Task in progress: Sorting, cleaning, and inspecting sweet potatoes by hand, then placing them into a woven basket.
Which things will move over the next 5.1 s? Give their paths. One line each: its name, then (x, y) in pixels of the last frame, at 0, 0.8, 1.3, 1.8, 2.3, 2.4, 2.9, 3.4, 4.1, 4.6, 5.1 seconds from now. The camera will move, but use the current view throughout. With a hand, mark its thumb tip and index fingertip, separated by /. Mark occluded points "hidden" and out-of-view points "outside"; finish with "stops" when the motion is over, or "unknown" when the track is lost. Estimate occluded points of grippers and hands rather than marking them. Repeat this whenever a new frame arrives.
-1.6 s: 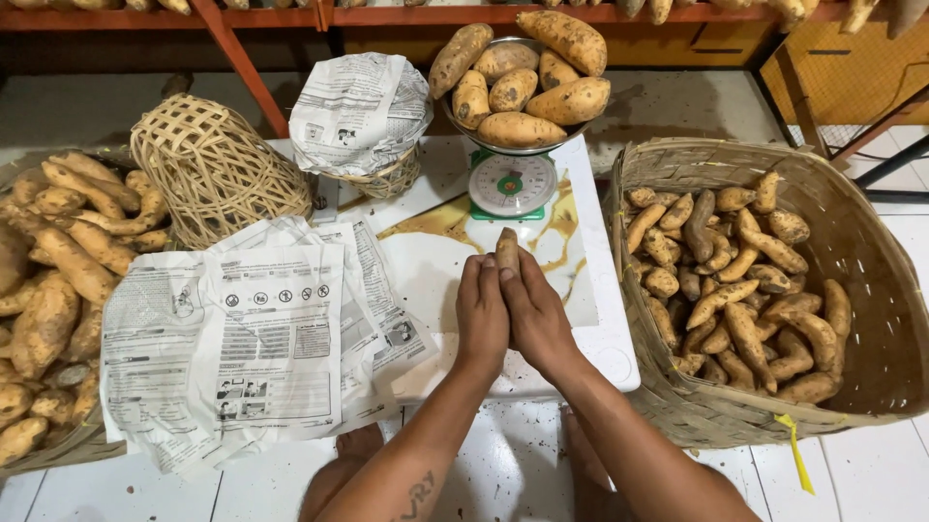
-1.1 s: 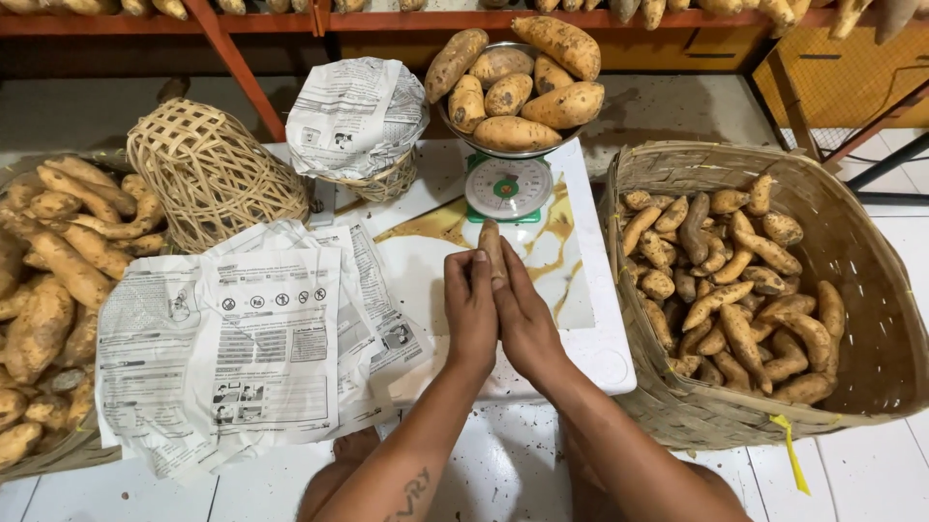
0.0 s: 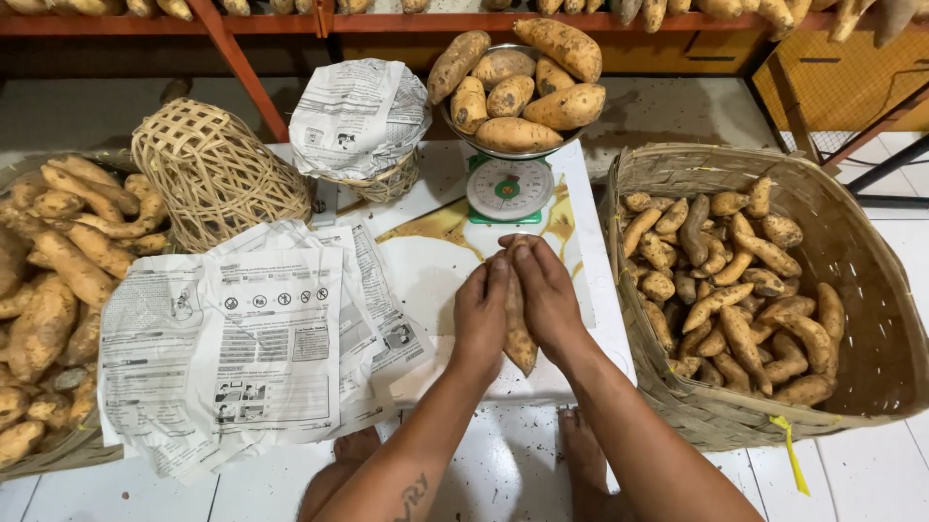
tapered sweet potato: (517, 316) (516, 318) (513, 309) (528, 325) (531, 319) (511, 296) (523, 300) (524, 300) (519, 302) (487, 286) (486, 285)
left hand: (508, 254)/(519, 258) (512, 258)/(517, 268) (511, 263)/(529, 263) (531, 266)/(538, 269) (520, 263)/(517, 260) (502, 256)/(513, 265) (506, 262)/(524, 267) (524, 265)/(523, 278) (493, 259)/(521, 276) (485, 251)/(485, 258) (482, 255)/(488, 261)
right hand: (522, 246)/(501, 239) (528, 247)/(506, 250) (518, 250)/(495, 237) (535, 243)/(505, 249) (535, 239)/(501, 251) (534, 238)/(499, 251) (525, 250)/(497, 244) (531, 253)/(501, 241) (521, 253)/(502, 235) (497, 283)/(494, 240) (492, 282)/(492, 239)

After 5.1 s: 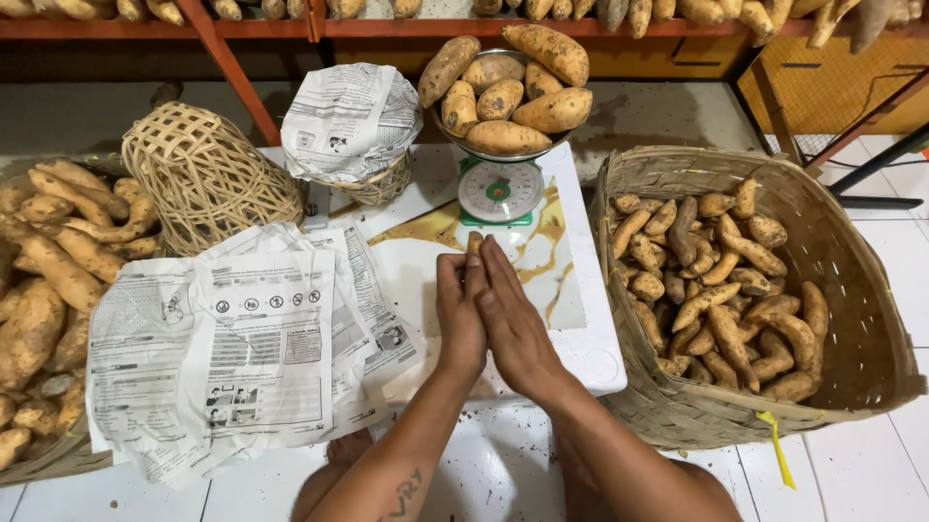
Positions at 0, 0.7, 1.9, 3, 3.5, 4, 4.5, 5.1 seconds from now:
tapered sweet potato: (478, 287) (524, 314) (499, 292) (475, 287) (511, 322) (524, 336) (511, 329) (480, 286)
left hand: (474, 258)/(480, 264) (498, 273)/(510, 284) (493, 262)/(490, 266) (462, 252)/(474, 254) (498, 266)/(501, 264) (533, 281)/(525, 283) (502, 268)/(512, 278) (479, 252)/(487, 255)
right hand: (483, 284)/(484, 242) (516, 250)/(512, 210) (509, 264)/(494, 251) (462, 306)/(480, 260) (510, 257)/(516, 216) (542, 238)/(494, 253) (520, 248)/(487, 240) (475, 296)/(485, 254)

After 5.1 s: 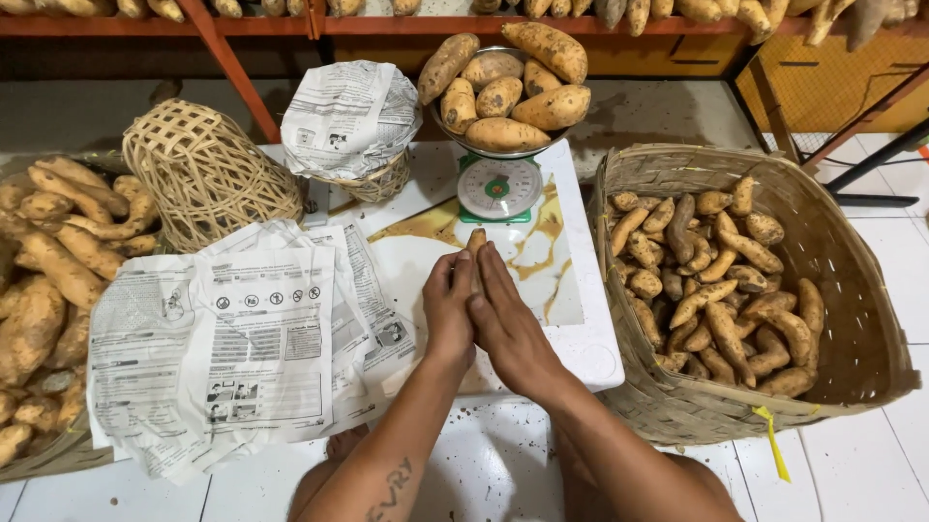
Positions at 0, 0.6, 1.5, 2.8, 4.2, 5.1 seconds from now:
tapered sweet potato: (476, 283) (496, 320) (496, 311) (490, 304) (511, 315) (471, 295)
left hand: (475, 249)/(483, 252) (503, 268)/(516, 265) (488, 267)/(504, 259) (472, 252)/(490, 267) (502, 270)/(511, 278) (466, 256)/(479, 253)
right hand: (472, 292)/(481, 250) (490, 255)/(470, 251) (496, 262)/(489, 230) (487, 265)/(475, 239) (522, 238)/(483, 225) (469, 292)/(471, 248)

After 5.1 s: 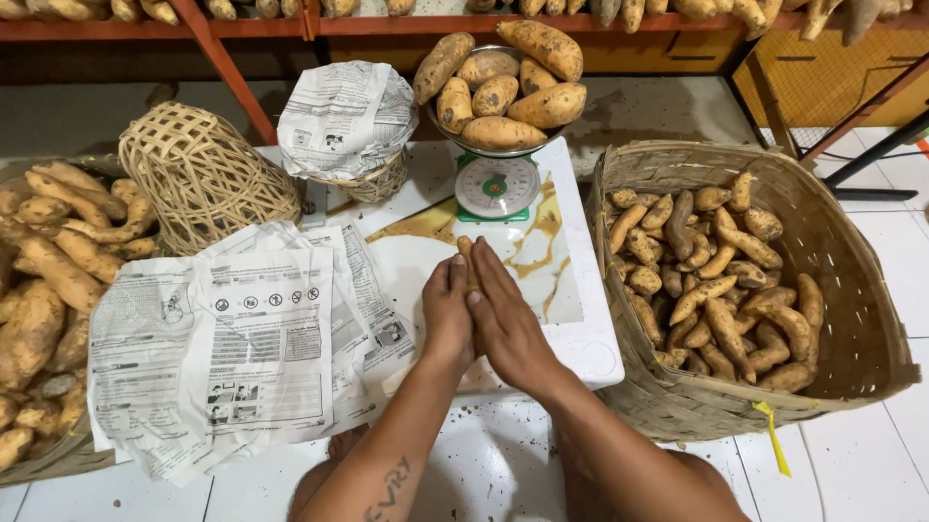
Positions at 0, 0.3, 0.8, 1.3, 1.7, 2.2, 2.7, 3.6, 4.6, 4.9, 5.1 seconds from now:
tapered sweet potato: (472, 293) (498, 305) (496, 303) (500, 311) (471, 290) (485, 290) (499, 295) (517, 322) (528, 297) (503, 316) (536, 325)
left hand: (466, 254)/(480, 252) (491, 260)/(500, 256) (502, 260)/(487, 262) (494, 263)/(502, 266) (459, 250)/(470, 251) (473, 255)/(480, 251) (485, 257)/(491, 253) (512, 276)/(516, 268) (524, 263)/(519, 236) (496, 264)/(503, 250) (534, 275)/(536, 258)
right hand: (469, 290)/(472, 246) (502, 263)/(500, 232) (506, 260)/(495, 256) (504, 266)/(492, 226) (473, 298)/(475, 252) (488, 285)/(494, 237) (515, 272)/(489, 275) (522, 265)/(516, 224) (504, 299)/(512, 259) (504, 285)/(495, 242) (546, 246)/(539, 215)

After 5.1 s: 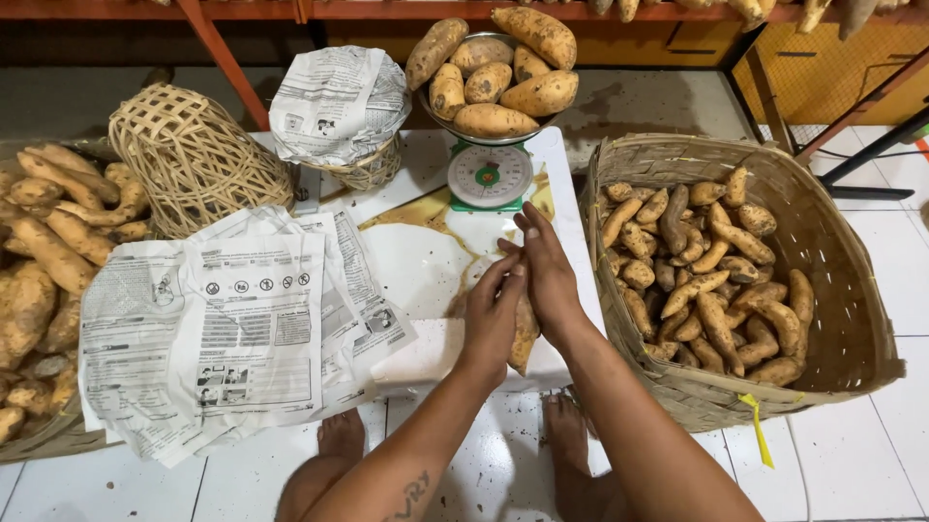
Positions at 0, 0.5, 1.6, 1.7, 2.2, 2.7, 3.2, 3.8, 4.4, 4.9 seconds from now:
tapered sweet potato: (523, 315) (507, 291) (451, 271) (460, 272) (474, 274) (468, 284) (465, 277) (459, 289) (446, 294) (465, 271)
left hand: (521, 264)/(524, 249) (510, 253)/(509, 231) (435, 240)/(439, 230) (443, 244)/(445, 233) (469, 227)/(472, 224) (436, 221)/(453, 230) (451, 230)/(467, 235) (436, 234)/(450, 228) (418, 222)/(446, 222) (435, 238)/(464, 235)
right hand: (533, 236)/(527, 205) (491, 233)/(482, 232) (460, 295)/(454, 240) (466, 289)/(462, 233) (485, 269)/(477, 248) (496, 262)/(453, 304) (455, 297)/(466, 262) (454, 304)/(459, 268) (438, 313)/(453, 283) (456, 283)/(464, 257)

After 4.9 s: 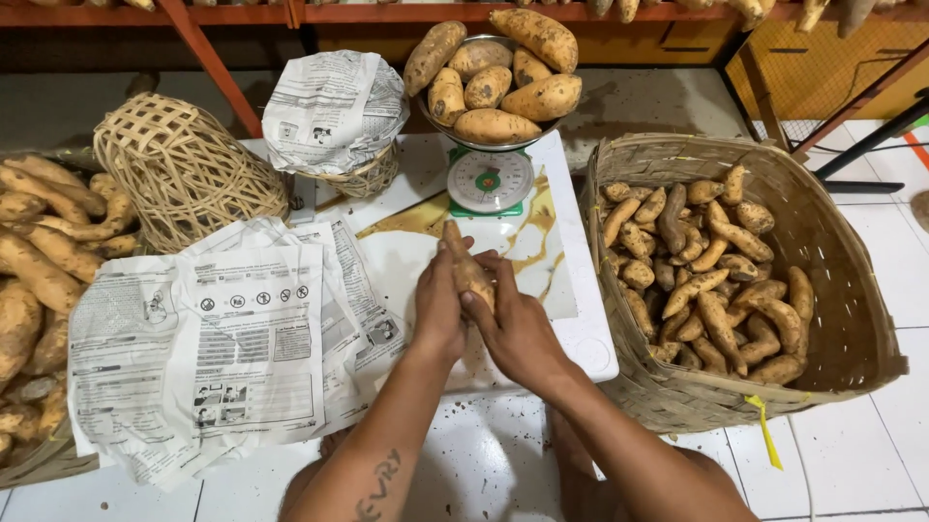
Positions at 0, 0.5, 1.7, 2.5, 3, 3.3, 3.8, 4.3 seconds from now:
tapered sweet potato: (470, 280) (482, 262) (502, 301) (495, 275) (503, 267) (514, 270) (524, 277) (530, 283)
left hand: (439, 247)/(468, 241) (468, 246)/(468, 239) (495, 259)/(530, 266) (472, 246)/(494, 273) (520, 282)/(499, 246) (523, 288)/(524, 246) (540, 289)/(546, 259) (540, 294)/(552, 265)
right hand: (463, 294)/(470, 266) (489, 269)/(492, 250) (514, 265)/(496, 237) (528, 252)/(489, 231) (538, 246)/(506, 225) (548, 247)/(521, 238) (566, 260)/(541, 254) (562, 263)/(544, 264)

